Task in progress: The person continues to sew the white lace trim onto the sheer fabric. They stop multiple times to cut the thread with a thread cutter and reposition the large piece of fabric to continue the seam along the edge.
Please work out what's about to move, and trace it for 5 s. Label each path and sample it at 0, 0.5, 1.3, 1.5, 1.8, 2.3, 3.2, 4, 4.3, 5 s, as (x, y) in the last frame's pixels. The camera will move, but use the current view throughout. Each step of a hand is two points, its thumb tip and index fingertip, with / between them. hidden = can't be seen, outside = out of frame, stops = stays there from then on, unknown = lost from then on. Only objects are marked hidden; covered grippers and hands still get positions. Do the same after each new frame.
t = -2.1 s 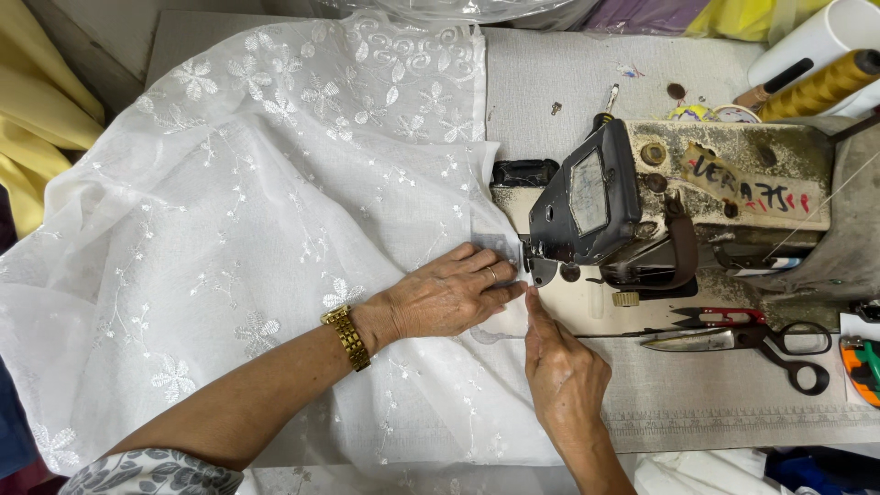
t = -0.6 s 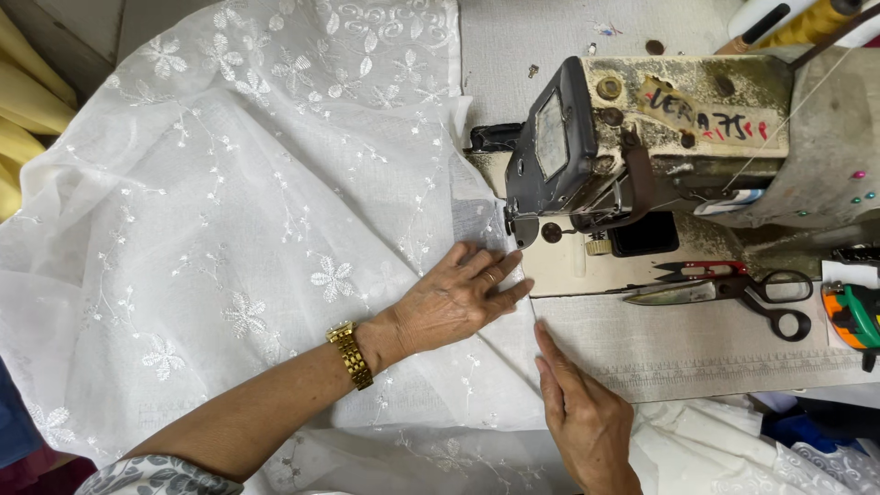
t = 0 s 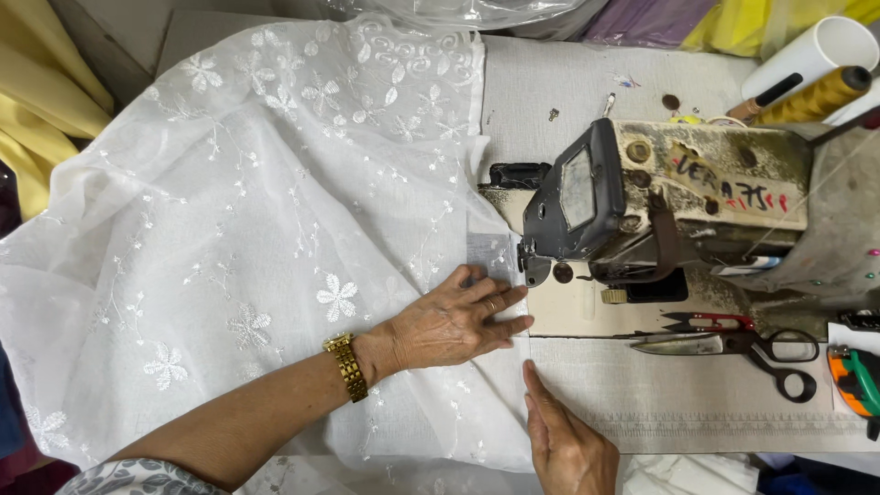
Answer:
white sheer embroidered fabric: (282, 247) (286, 242) (262, 246) (271, 248) (271, 253) (269, 263) (265, 263) (269, 263) (273, 257) (262, 269)
left hand: (515, 345)/(535, 317) (511, 310)/(526, 284) (373, 350)/(324, 280) (284, 270)/(277, 206) (494, 302)/(519, 292) (507, 300)/(529, 299) (507, 404)/(523, 350) (507, 364)/(520, 323) (506, 343)/(522, 302) (390, 372)/(345, 310)
right hand: (532, 399)/(529, 371) (529, 364)/(528, 336) (526, 322)/(523, 291) (528, 320)/(526, 291) (530, 329)/(526, 287) (527, 401)/(539, 364) (531, 423)/(527, 387) (538, 395)/(531, 364) (540, 374)/(530, 343) (537, 338)/(529, 302)

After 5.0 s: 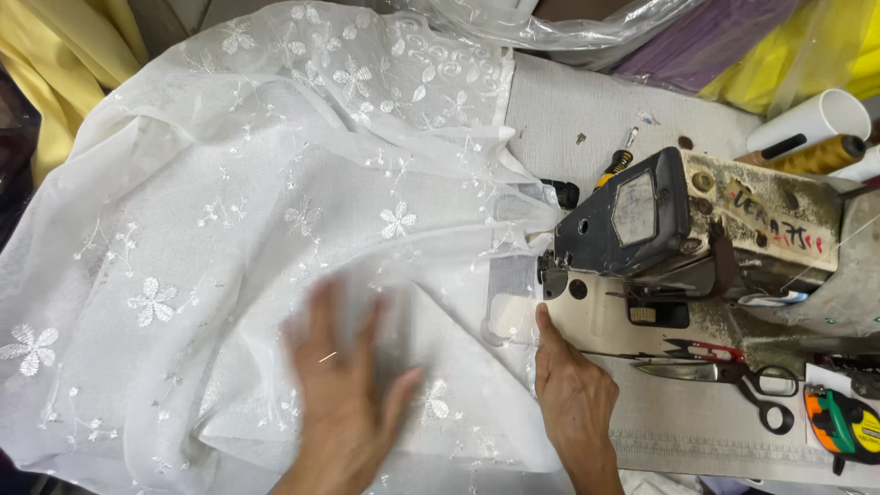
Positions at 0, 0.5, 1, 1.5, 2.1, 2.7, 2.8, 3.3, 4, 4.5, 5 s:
white sheer embroidered fabric: (296, 247) (290, 264) (294, 264) (304, 263) (290, 260) (296, 253) (296, 254) (300, 253) (295, 232) (294, 250) (303, 260)
left hand: (422, 363)/(388, 296) (426, 271)/(429, 276) (519, 318)/(545, 314) (528, 377)/(550, 357) (520, 430)/(545, 388) (516, 378)/(539, 341) (517, 369)/(540, 333) (520, 329)/(544, 300) (279, 233)/(277, 192) (518, 333)/(530, 303) (536, 315)/(562, 314)
right hand: (547, 347)/(544, 312) (544, 347)/(545, 309) (544, 436)/(563, 402) (557, 462)/(558, 422) (534, 462)/(545, 402) (546, 406)/(543, 371) (547, 398)/(543, 364) (548, 364)/(546, 330) (533, 331)/(545, 301) (538, 326)/(555, 314) (550, 437)/(573, 391)

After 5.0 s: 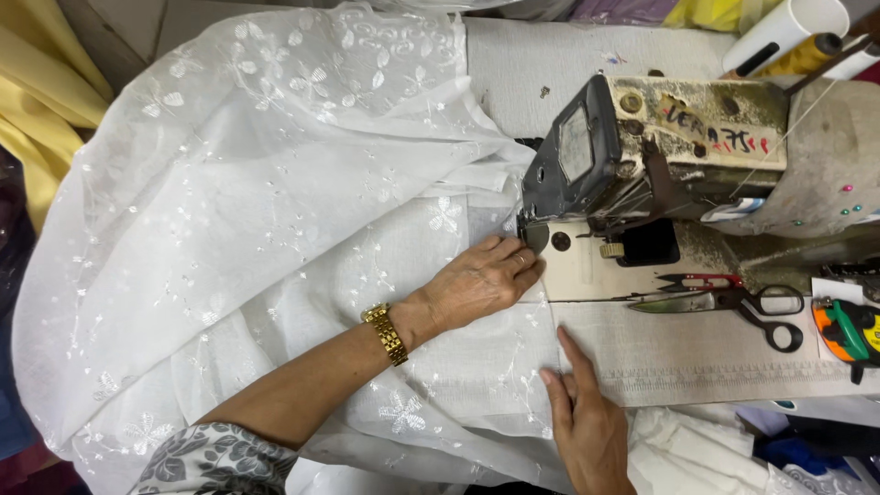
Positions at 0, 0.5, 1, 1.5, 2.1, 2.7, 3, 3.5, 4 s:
left hand: (515, 262)/(539, 256) (519, 286)/(544, 280) (526, 347)/(546, 305) (514, 330)/(534, 298) (509, 278)/(527, 248) (510, 270)/(530, 249) (496, 272)/(526, 270) (502, 291)/(530, 287) (515, 371)/(541, 328)
right hand: (545, 375)/(563, 329) (553, 388)/(563, 345) (552, 394)/(547, 352) (542, 377)/(533, 341) (540, 328)/(531, 296) (534, 330)/(542, 293) (532, 326)/(528, 298) (543, 373)/(548, 337) (543, 393)/(542, 349)

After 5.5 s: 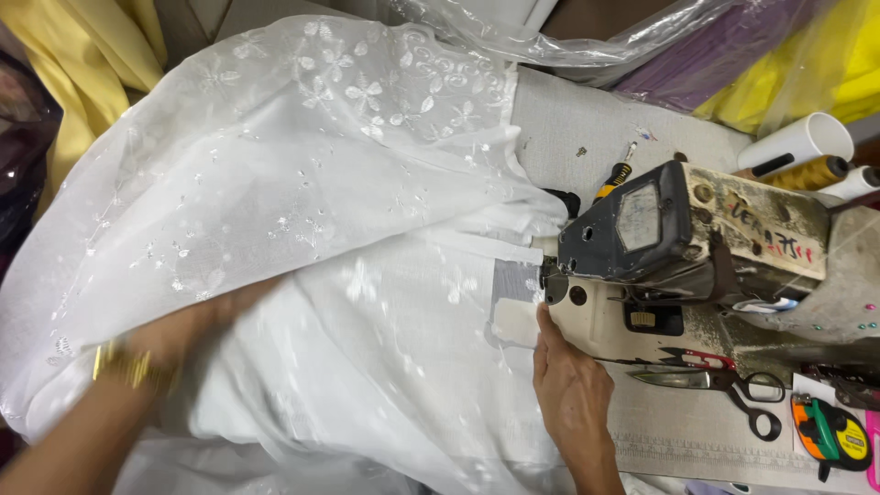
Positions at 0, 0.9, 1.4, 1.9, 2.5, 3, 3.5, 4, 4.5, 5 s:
white sheer embroidered fabric: (296, 254) (312, 258) (309, 254) (313, 251) (297, 265) (303, 252) (313, 241) (324, 248) (318, 237) (307, 242)
left hand: (315, 272)/(281, 221) (512, 325)/(547, 319) (526, 424)/(552, 369) (523, 371)/(546, 331) (521, 335)/(531, 296) (201, 226)/(286, 225) (519, 310)/(552, 310) (536, 365)/(562, 330) (544, 394)/(561, 343) (519, 393)/(558, 349)
right hand: (545, 343)/(544, 311) (547, 445)/(558, 409) (544, 455)/(545, 404) (550, 409)/(546, 369) (544, 367)/(542, 324) (541, 349)/(543, 307) (542, 422)/(562, 378) (554, 451)/(560, 412) (557, 458)/(561, 411) (522, 456)/(524, 394)

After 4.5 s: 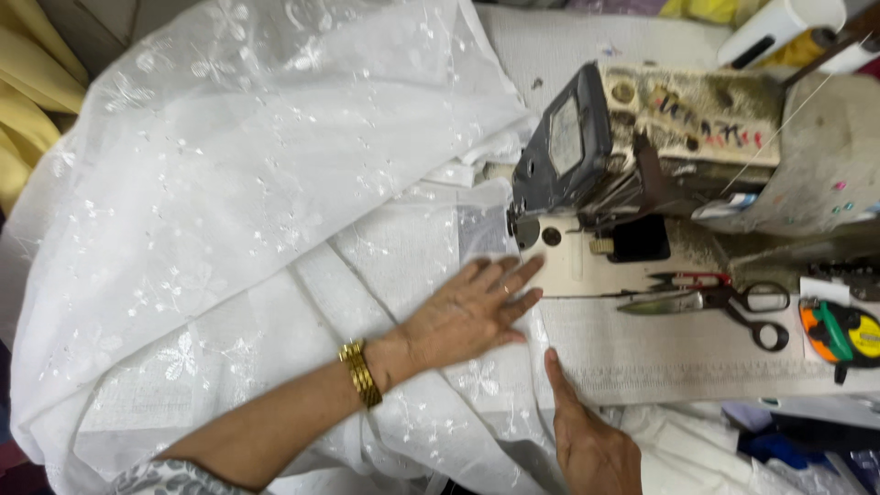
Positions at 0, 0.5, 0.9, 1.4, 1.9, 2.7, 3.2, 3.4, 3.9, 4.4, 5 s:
white sheer embroidered fabric: (275, 231) (270, 238) (271, 234) (256, 246) (265, 238) (270, 242) (276, 240) (266, 245) (267, 239) (270, 240) (256, 248)
left hand: (527, 349)/(540, 296) (502, 353)/(534, 303) (499, 321)/(523, 276) (490, 291)/(505, 253) (196, 200)/(279, 171) (510, 299)/(533, 286) (508, 320)/(525, 308) (513, 383)/(532, 333) (507, 343)/(526, 306) (501, 300)/(519, 262) (413, 340)/(387, 279)
right hand: (557, 410)/(553, 363) (526, 412)/(521, 352) (537, 374)/(528, 326) (536, 334)/(524, 284) (520, 306)/(521, 264) (536, 403)/(546, 357) (538, 410)/(537, 367) (534, 419)/(533, 373) (541, 386)/(536, 343) (535, 341)/(528, 299) (528, 297)/(522, 260)

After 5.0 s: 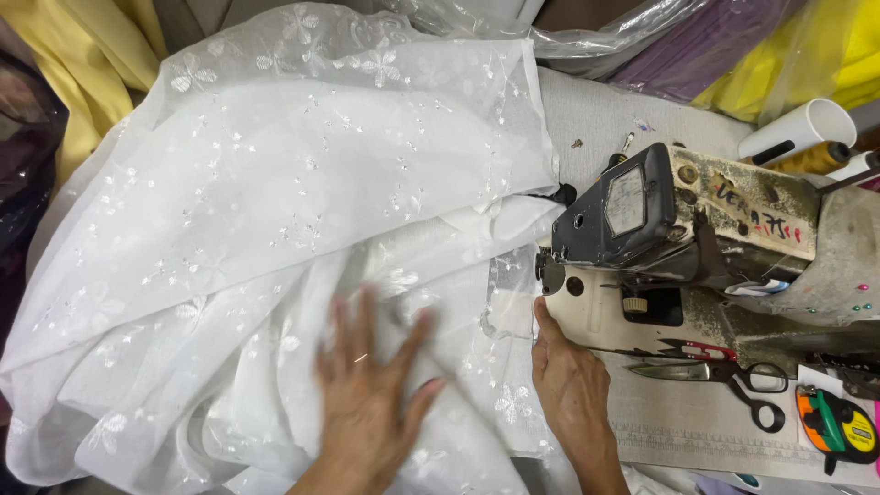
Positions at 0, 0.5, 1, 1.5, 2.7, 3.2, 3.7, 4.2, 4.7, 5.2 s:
white sheer embroidered fabric: (296, 250) (307, 248) (302, 249) (313, 248) (304, 237) (311, 234) (308, 239) (304, 233) (302, 235) (306, 228)
left hand: (440, 366)/(427, 302) (352, 230)/(370, 234) (512, 316)/(551, 312) (523, 331)/(540, 323) (519, 375)/(547, 340) (524, 329)/(546, 296) (518, 307)/(552, 282) (523, 288)/(547, 276) (524, 302)/(537, 259) (532, 296)/(537, 272)
right hand: (543, 340)/(541, 302) (532, 354)/(553, 314) (537, 440)/(553, 396) (539, 454)/(546, 412) (543, 414)/(541, 372) (546, 366)/(542, 324) (551, 385)/(559, 350) (560, 390)/(572, 355) (548, 361)/(559, 323) (546, 321)/(554, 306)

